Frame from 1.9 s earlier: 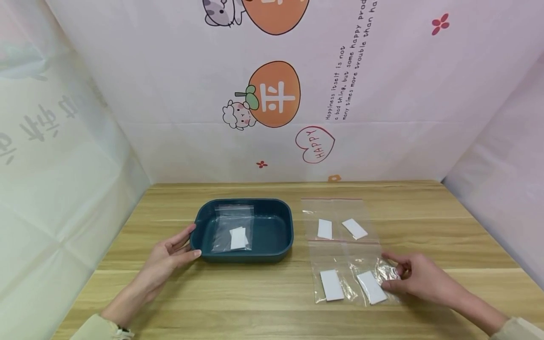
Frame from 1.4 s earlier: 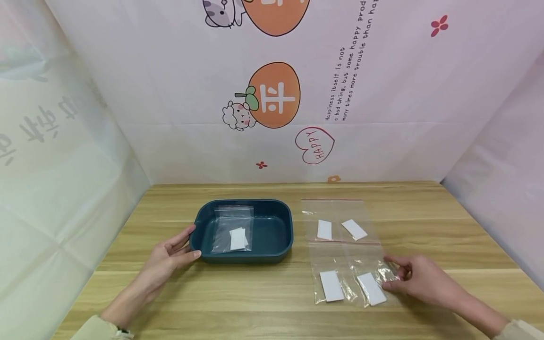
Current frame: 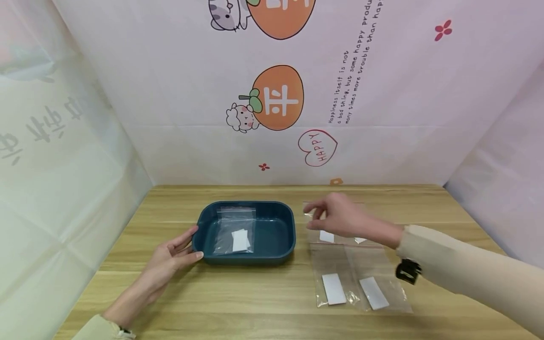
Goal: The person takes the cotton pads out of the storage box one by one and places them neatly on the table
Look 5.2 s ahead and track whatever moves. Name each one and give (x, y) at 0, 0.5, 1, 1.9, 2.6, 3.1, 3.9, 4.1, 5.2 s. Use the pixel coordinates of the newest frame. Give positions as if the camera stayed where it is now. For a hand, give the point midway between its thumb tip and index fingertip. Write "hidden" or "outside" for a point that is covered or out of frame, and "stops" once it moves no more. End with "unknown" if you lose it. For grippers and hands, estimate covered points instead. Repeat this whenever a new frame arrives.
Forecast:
clear zip bag with white cotton pad: (236, 232) (236, 232) (236, 232) (235, 232) (228, 236) (228, 234) (246, 221) (256, 219) (370, 244)
right hand: (310, 220) (261, 219) (252, 224) (254, 229) (236, 224) (231, 229) (251, 213) (261, 208) (375, 229)

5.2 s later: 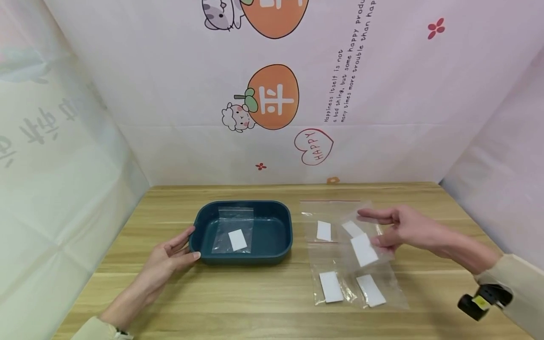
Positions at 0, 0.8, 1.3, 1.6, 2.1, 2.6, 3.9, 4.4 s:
clear zip bag with white cotton pad: (366, 242) (408, 275) (414, 279) (415, 280) (414, 280) (412, 284) stops
right hand: (371, 227) (413, 259) (421, 265) (419, 266) (416, 267) (417, 264) (260, 218) (252, 231)

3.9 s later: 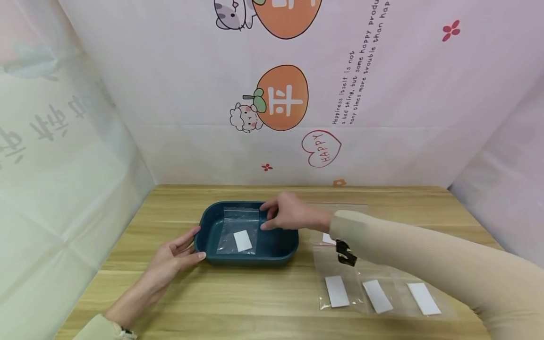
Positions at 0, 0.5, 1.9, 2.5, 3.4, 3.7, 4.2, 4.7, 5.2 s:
clear zip bag with white cotton pad: (239, 232) (239, 233) (228, 235) (231, 231) (279, 214) (302, 210) (347, 213) (377, 219) (387, 223)
right hand: (266, 220) (258, 232) (242, 225) (241, 227) (285, 204) (311, 200) (356, 202) (384, 209) (396, 214)

